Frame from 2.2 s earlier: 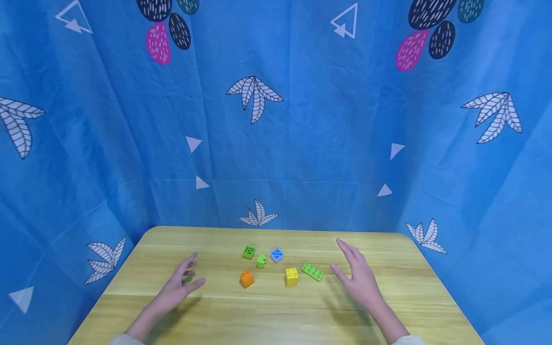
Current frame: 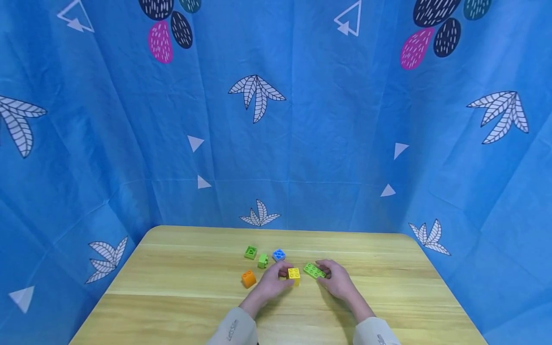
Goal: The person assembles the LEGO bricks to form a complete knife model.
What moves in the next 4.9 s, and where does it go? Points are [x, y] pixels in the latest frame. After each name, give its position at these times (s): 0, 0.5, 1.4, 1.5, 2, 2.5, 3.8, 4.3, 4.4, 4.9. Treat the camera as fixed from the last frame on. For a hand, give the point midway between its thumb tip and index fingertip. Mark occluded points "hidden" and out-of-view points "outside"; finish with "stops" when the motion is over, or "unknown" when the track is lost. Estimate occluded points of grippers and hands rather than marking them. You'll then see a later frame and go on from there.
yellow square brick: [294, 277] [294, 277] [289, 295] [288, 302] [290, 327] [287, 333] [286, 333] [287, 338] stops
long green flat brick: [314, 271] [314, 271] [315, 271] [314, 272] [315, 271] [315, 272] [311, 275] [300, 284] [297, 287] [289, 306]
left hand: [295, 272] [296, 273] [292, 295] [290, 301] [292, 324] [287, 330] [287, 326] [277, 314] [275, 309] [280, 303]
right hand: [318, 270] [318, 270] [319, 271] [319, 271] [319, 271] [318, 270] [316, 274] [305, 283] [303, 286] [293, 305]

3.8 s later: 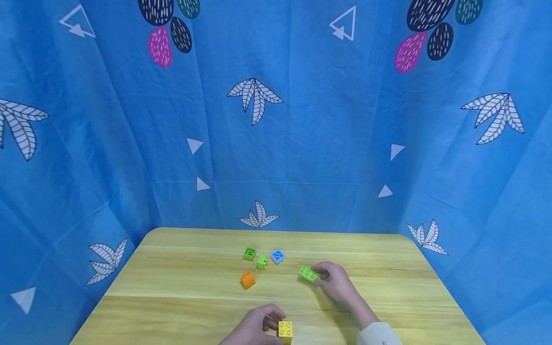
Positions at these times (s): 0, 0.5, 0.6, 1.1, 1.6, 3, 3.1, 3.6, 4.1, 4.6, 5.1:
long green flat brick: [310, 275] [298, 284] [296, 287] [287, 306] [285, 320] [285, 326] stops
left hand: [285, 326] [276, 314] [274, 309] [279, 303] [282, 317] [282, 326] stops
right hand: [315, 274] [303, 283] [301, 286] [291, 305] [289, 318] [291, 326] stops

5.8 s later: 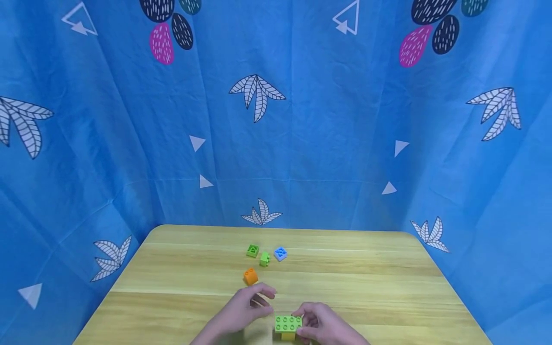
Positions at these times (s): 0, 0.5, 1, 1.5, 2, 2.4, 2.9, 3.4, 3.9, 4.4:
green square brick: [265, 259] [265, 259] [265, 258] [266, 260] [266, 258] [271, 260] [277, 280] [285, 308] [288, 319] [289, 319]
left hand: [277, 300] [268, 258] [271, 255] [270, 258] [269, 256] [273, 260] [278, 281] [288, 307] [290, 318] [292, 320]

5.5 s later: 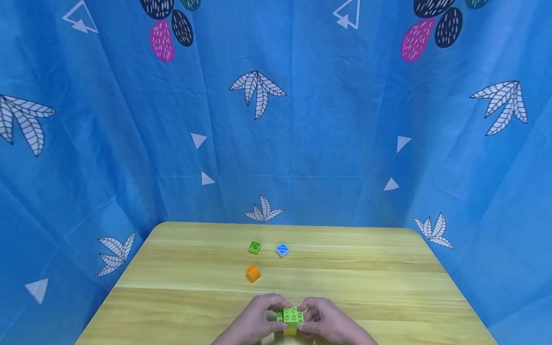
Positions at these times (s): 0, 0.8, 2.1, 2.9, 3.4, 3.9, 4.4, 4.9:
left hand: [293, 316] [293, 318] [294, 316] [261, 241] [259, 243] [259, 248] [262, 246] [268, 250]

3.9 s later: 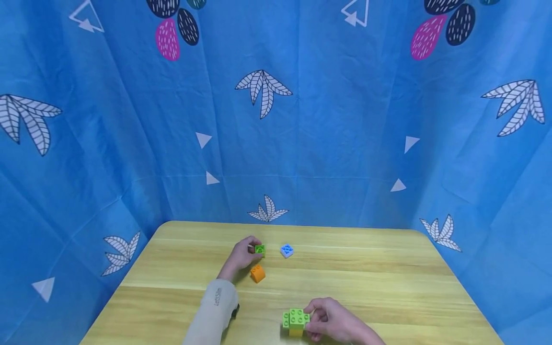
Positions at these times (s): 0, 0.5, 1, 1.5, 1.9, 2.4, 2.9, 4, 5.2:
green square brick: [260, 249] [262, 247] [266, 251] [275, 259] [276, 267] [281, 279] [288, 297] [297, 310] [297, 312]
left hand: [264, 248] [267, 246] [272, 250] [277, 260] [282, 266] [286, 279] [292, 299] [300, 313] [298, 316]

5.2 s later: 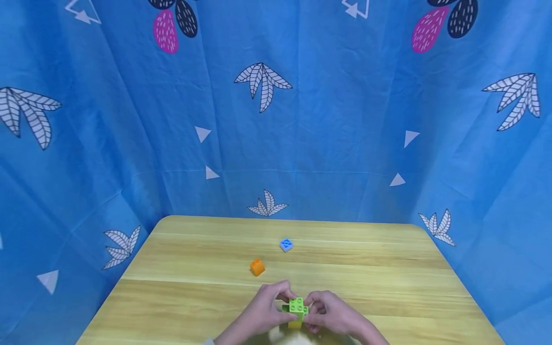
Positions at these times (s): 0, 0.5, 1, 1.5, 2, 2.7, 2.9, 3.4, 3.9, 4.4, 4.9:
blue square brick: [286, 245] [286, 245] [286, 245] [286, 245] [286, 245] [286, 245] [288, 244] [288, 246] [295, 243] [298, 259] [295, 279]
left hand: [297, 310] [298, 311] [297, 310] [299, 309] [300, 286] [292, 240] [293, 241] [293, 243] [300, 241] [304, 258] [299, 277]

